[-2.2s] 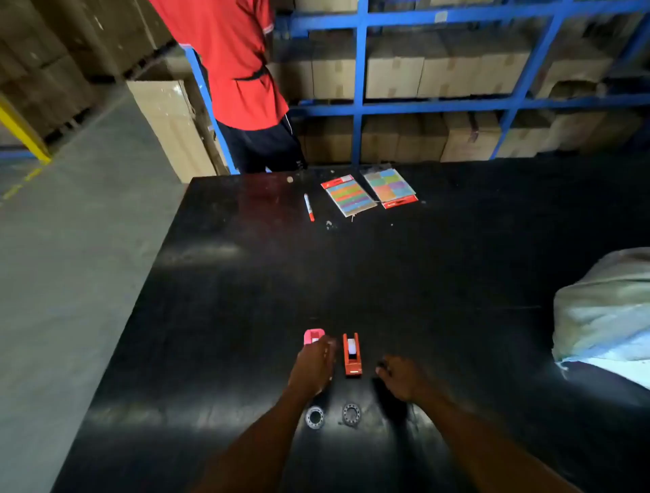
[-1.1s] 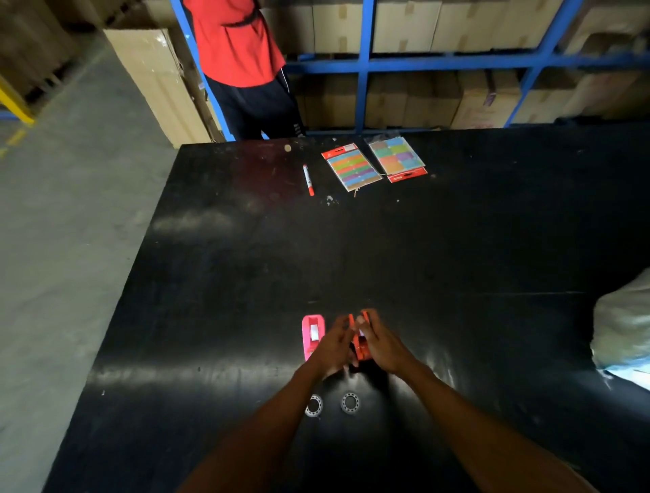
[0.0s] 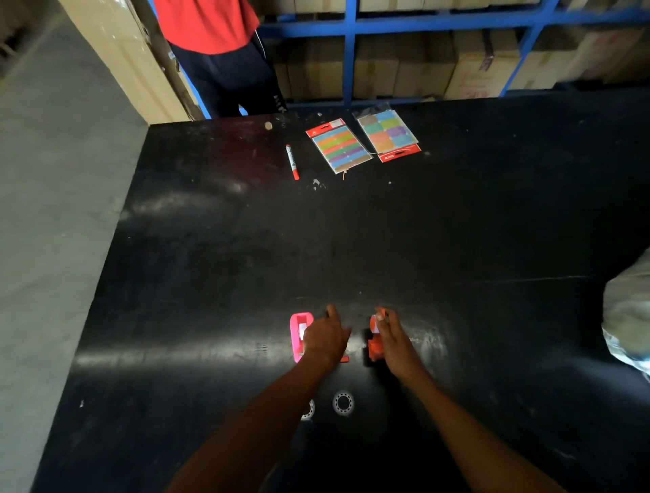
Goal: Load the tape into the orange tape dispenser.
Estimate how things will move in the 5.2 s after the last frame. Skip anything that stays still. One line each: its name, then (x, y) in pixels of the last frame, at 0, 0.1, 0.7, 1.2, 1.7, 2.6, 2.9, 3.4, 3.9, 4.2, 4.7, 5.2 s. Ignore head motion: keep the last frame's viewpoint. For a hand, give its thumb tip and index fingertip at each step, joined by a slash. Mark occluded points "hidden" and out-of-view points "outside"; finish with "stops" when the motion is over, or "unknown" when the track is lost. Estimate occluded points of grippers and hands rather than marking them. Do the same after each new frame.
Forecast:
orange tape dispenser body: (376, 338) (378, 343) (383, 374) (420, 415) (425, 426) (402, 415) (380, 420) (373, 428) (380, 408) (386, 382) (387, 348) (387, 342)
orange dispenser side panel: (344, 354) (343, 356) (335, 358) (335, 358) (335, 358) (335, 358) (335, 358) (335, 358) (335, 358) (335, 341) (352, 327) (370, 340)
clear tape roll: (343, 403) (343, 403) (343, 403) hidden hidden (360, 403) (359, 406) (350, 393) (374, 380) (381, 358) (384, 334) (385, 324)
white tape core: (374, 324) (377, 327) (377, 354) (372, 399) (381, 399) stops
left hand: (349, 324)/(331, 311) (346, 318)/(330, 302) (374, 366)/(376, 352) (377, 408)/(372, 394) (388, 410)/(379, 381) (366, 427)/(364, 397) (375, 431)/(370, 409) (362, 417)/(350, 397) (373, 371)/(375, 386) (342, 350)/(332, 339) (344, 335)/(337, 313) (373, 337)/(375, 329)
right hand: (378, 314)/(372, 315) (383, 316)/(375, 314) (386, 346)/(377, 334) (424, 384)/(415, 374) (429, 397)/(420, 385) (403, 385)/(394, 374) (373, 390)/(363, 377) (367, 393)/(357, 380) (379, 371)/(367, 365) (388, 353)/(376, 348) (390, 327)/(380, 321) (391, 318)/(382, 314)

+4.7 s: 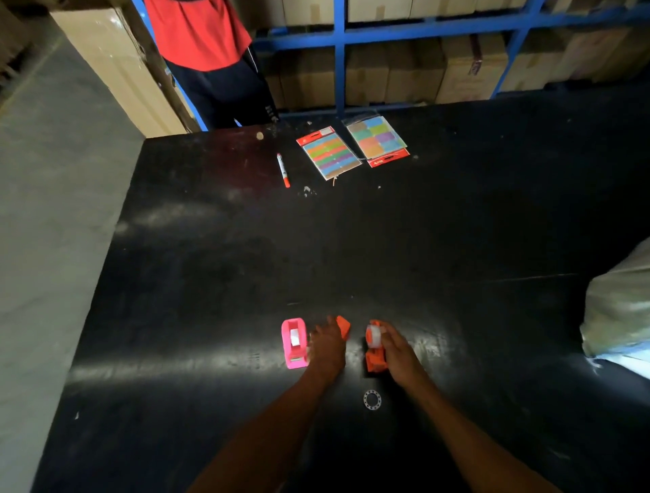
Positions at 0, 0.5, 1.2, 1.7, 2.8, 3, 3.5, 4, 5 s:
orange tape dispenser body: (376, 351) (375, 343) (347, 375) (332, 379) (305, 352) (302, 354) (293, 355) (278, 344) (320, 366)
orange dispenser side panel: (342, 330) (357, 343) (332, 371) (319, 375) (291, 342) (289, 346) (278, 347) (265, 340) (310, 359)
clear tape roll: (374, 336) (373, 328) (343, 353) (328, 355) (299, 338) (298, 338) (286, 341) (274, 326) (321, 345)
left hand: (335, 339)/(328, 317) (361, 339)/(363, 332) (338, 370)/(334, 344) (323, 375)/(320, 347) (288, 331)/(313, 332) (285, 334)/(311, 338) (276, 336)/(299, 341) (262, 332)/(293, 337) (308, 336)/(327, 346)
right hand: (379, 329)/(369, 324) (379, 321)/(371, 316) (349, 341)/(337, 337) (334, 339)/(320, 338) (297, 361)/(291, 330) (290, 367)/(286, 326) (289, 346)/(285, 334) (275, 397)/(279, 391) (327, 355)/(318, 339)

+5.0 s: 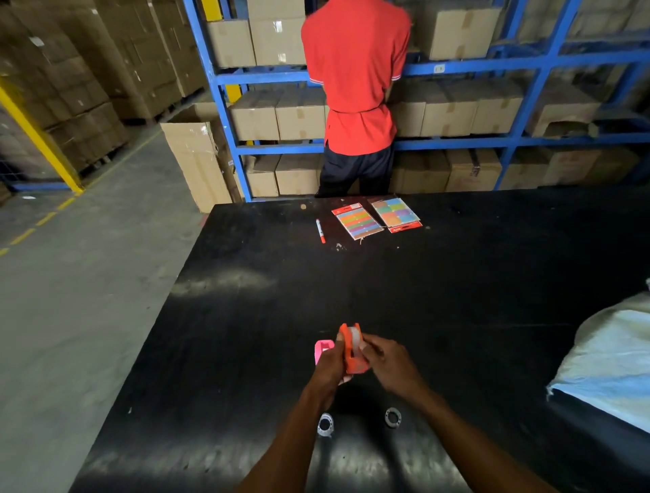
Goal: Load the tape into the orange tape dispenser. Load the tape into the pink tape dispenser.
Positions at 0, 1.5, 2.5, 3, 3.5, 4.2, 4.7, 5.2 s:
orange tape dispenser body: (354, 353) (365, 366) (368, 353) stops
orange dispenser side panel: (346, 348) (357, 337) hidden hidden hidden (334, 356) stops
clear tape roll: (354, 340) (363, 343) hidden hidden hidden (354, 353) stops
white tape core: hidden (325, 355) (325, 355) (326, 356) (326, 352) (339, 385) (349, 433) (350, 433)
left hand: (346, 329)/(359, 344) (366, 361)/(373, 351) (313, 392)/(311, 346) (324, 384)/(322, 338) (308, 369)/(311, 342) (317, 378)/(320, 376) (301, 384)/(307, 384) (293, 383)/(297, 382)
right hand: (360, 344)/(352, 334) (370, 353)/(369, 368) (331, 355)/(329, 346) (324, 361)/(324, 350) (327, 356)/(326, 346) (341, 395)/(341, 394) (335, 449)/(346, 413) (311, 425)/(314, 406)

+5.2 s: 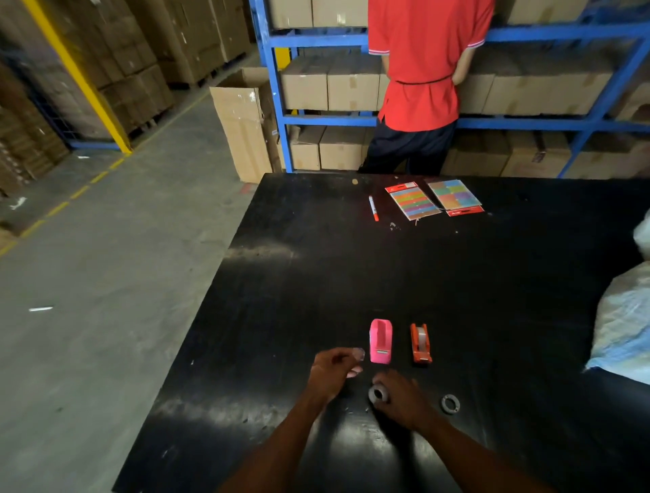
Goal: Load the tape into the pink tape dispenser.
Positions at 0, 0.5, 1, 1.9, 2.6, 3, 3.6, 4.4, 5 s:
clear tape roll: (379, 394) (388, 353) (385, 357) (384, 363) (386, 335) stops
left hand: (357, 358)/(359, 357) (379, 354)/(387, 353) (379, 361)/(383, 362) (377, 366)/(378, 372) (374, 344)/(369, 347) (376, 340)/(369, 321) (374, 334)/(377, 322) stops
right hand: (371, 400)/(372, 382) (389, 365)/(389, 343) (386, 369)/(387, 349) (384, 373)/(382, 356) (386, 342)/(388, 330) (381, 334)/(383, 324) (384, 329)/(382, 318) (386, 328)/(385, 320) (386, 331)/(386, 335)

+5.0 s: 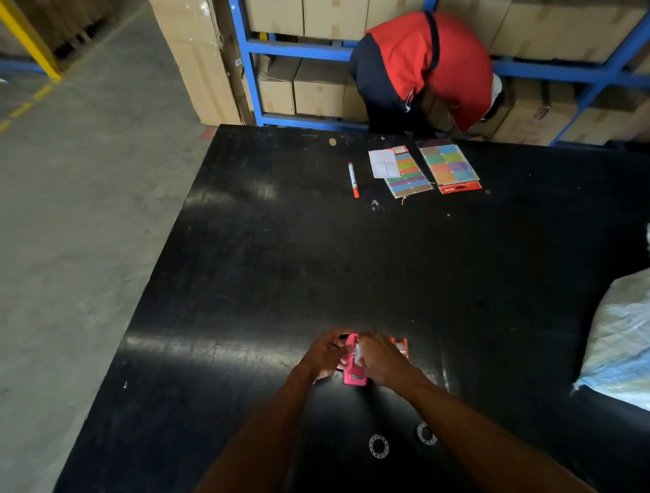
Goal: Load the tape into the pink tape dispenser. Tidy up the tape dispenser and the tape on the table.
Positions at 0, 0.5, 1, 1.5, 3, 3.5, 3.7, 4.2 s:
left hand: (351, 350)/(356, 336) (351, 350)/(355, 334) (351, 353)/(356, 336) (350, 352)/(354, 337) (347, 352)/(351, 338) (350, 356)/(349, 336) (352, 365)/(352, 336) (373, 425)/(373, 416)
right hand: (361, 354)/(360, 360) (355, 353)/(358, 347) (356, 358)/(358, 358) (357, 358)/(362, 350) (361, 395)/(357, 393) (362, 388)/(357, 380) (368, 405)/(361, 395) (414, 450)/(419, 447)

